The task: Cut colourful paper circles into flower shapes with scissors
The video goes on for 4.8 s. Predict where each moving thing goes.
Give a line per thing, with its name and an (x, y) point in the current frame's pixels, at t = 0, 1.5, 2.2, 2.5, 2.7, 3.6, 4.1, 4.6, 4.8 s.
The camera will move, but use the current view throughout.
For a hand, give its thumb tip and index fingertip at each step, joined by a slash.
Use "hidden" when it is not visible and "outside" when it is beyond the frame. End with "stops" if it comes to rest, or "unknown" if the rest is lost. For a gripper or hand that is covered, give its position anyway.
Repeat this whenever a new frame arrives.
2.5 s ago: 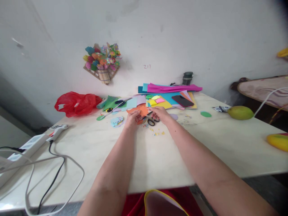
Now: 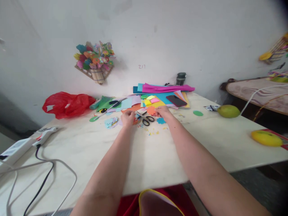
orange paper flower: (152, 111) hidden hidden hidden hidden hidden hidden hidden (160, 114)
lilac paper circle: hidden (125, 121) (125, 121) (125, 121) (125, 121) (126, 121) (126, 121) (134, 118) (138, 117)
left hand: (134, 112)/(134, 113) (107, 114)/(105, 116) (122, 117)/(119, 117) (127, 122)/(124, 119) stops
right hand: (152, 111)/(155, 112) (146, 114)/(146, 116) (147, 114)/(147, 117) (147, 115)/(147, 117) (146, 115)/(147, 117) (146, 115)/(147, 117) (147, 115)/(147, 118) (146, 114)/(146, 116) (142, 113)/(144, 116)

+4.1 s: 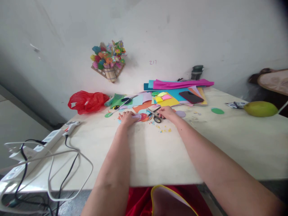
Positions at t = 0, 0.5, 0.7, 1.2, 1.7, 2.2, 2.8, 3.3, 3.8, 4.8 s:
blue paper flower: hidden hidden hidden hidden (174, 118) (174, 118) (174, 118) (174, 118) (172, 119) (168, 111)
lilac paper circle: (137, 117) (145, 115) (149, 114) (151, 111) (151, 111) (150, 111) (149, 110) (158, 112) (170, 127) (161, 114)
right hand: (158, 112)/(158, 115) (157, 111)/(157, 113) (153, 109)/(155, 113) (154, 109)/(155, 112) (171, 118)/(173, 114) (172, 119)/(172, 118) (171, 116)/(173, 117) (168, 117)/(174, 117) (172, 104)/(173, 108) (166, 111)/(168, 108)

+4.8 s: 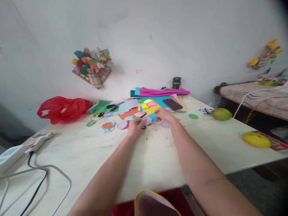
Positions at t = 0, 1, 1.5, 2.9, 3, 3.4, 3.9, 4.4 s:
blue paper flower: (153, 117) (140, 119) stops
lilac paper circle: (147, 121) (137, 118) (137, 117) (139, 118) stops
left hand: (145, 120)/(145, 122) (138, 116)/(139, 118) (140, 117)/(138, 119) (134, 112)/(138, 118) (136, 113)/(139, 119) (141, 118)/(137, 122) stops
right hand: (152, 118)/(153, 114) (141, 119)/(138, 115) (142, 113)/(142, 112) (137, 118)/(142, 119) (137, 117)/(143, 119) (137, 117)/(143, 119) (137, 118)/(142, 119) (141, 111)/(142, 118)

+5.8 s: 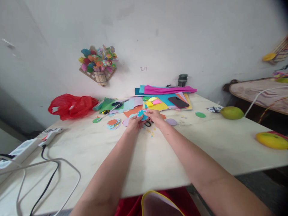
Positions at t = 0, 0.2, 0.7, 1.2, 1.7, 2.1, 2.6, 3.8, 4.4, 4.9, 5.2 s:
black-handled scissors: (148, 122) (148, 122) (148, 122) (146, 120) (147, 117) (148, 116) (146, 119) stops
blue paper flower: (142, 115) (141, 115) (140, 114) (135, 113) stops
lilac paper circle: (142, 115) (141, 115) (140, 114) (135, 113) stops
left hand: (145, 115)/(144, 115) (145, 114)/(143, 115) (143, 113)/(142, 115) (138, 112)/(136, 115) (136, 112)/(135, 114) stops
right hand: (142, 112)/(146, 115) (142, 111)/(145, 115) (145, 110)/(146, 112) (147, 121)/(149, 117) (151, 119)/(148, 116) (145, 116)/(145, 117) (140, 120)/(146, 122) (137, 118)/(143, 121) stops

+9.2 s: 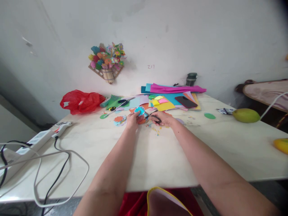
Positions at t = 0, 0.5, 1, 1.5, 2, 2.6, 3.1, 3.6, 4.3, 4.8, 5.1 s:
left hand: (141, 111)/(140, 112) (142, 111)/(141, 112) (144, 112)/(143, 112) (143, 114)/(144, 114) (144, 115)/(144, 114) (144, 116)/(144, 115) (144, 116)/(145, 115) (144, 115)/(144, 114) (148, 109)/(146, 111) stops
right hand: (147, 120)/(153, 121) (149, 119)/(154, 120) (153, 118)/(155, 120) (152, 119)/(155, 120) (156, 119)/(154, 120) (156, 121)/(156, 121) (156, 121)/(157, 122) (156, 119)/(155, 120) (152, 114)/(152, 117) stops

